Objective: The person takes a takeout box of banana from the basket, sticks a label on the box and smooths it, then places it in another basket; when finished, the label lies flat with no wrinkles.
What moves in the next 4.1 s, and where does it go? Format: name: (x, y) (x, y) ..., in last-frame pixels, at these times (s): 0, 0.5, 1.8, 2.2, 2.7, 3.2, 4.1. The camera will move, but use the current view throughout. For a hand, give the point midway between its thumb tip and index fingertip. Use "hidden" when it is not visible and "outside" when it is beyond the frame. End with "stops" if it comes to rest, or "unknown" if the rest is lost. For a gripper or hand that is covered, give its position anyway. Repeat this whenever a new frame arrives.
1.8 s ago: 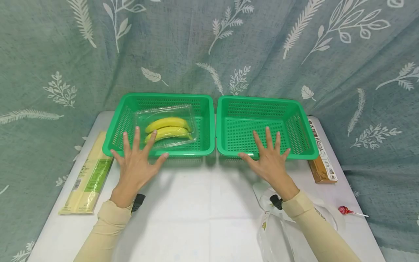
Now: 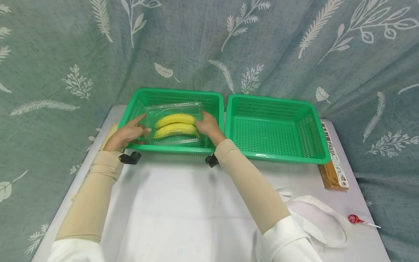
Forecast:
clear plastic box of bananas: (174, 124) (173, 118) (214, 185) (215, 179) stops
long white label backing strip: (287, 202) (287, 202) (287, 202) (287, 202) (287, 202) (287, 202) (275, 233)
left hand: (141, 122) (134, 112) (176, 177) (180, 172) (169, 166) (238, 214) (258, 233)
right hand: (192, 115) (194, 112) (236, 182) (238, 177) (263, 182) (280, 225) (263, 237)

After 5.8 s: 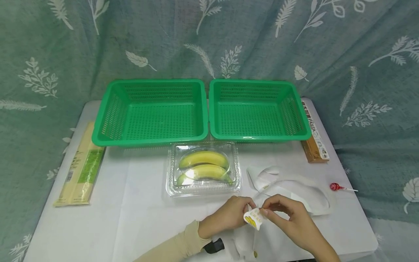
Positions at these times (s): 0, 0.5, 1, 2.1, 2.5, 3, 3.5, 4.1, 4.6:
white banana label sticker: (253, 218) (243, 193) (217, 179) (208, 172) (205, 170) (204, 165) stops
long white label backing strip: (256, 203) (244, 208) stops
left hand: (247, 213) (225, 182) (207, 174) (199, 163) (196, 163) (192, 158) (191, 156) (192, 157) (194, 160)
right hand: (254, 209) (238, 186) (213, 166) (203, 167) (201, 164) stops

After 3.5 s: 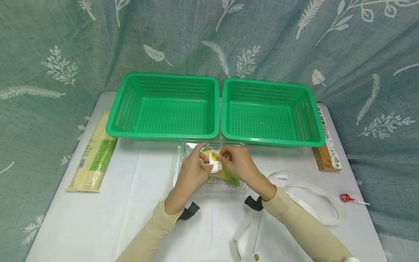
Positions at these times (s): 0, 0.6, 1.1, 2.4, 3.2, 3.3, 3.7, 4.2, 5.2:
left hand: (202, 154) (202, 155) (204, 158) (208, 167) (208, 164) (208, 164) (207, 164) (208, 163) (174, 156)
right hand: (210, 158) (211, 159) (211, 160) (211, 157) (209, 164) (209, 167) (209, 174) (210, 184) (235, 165)

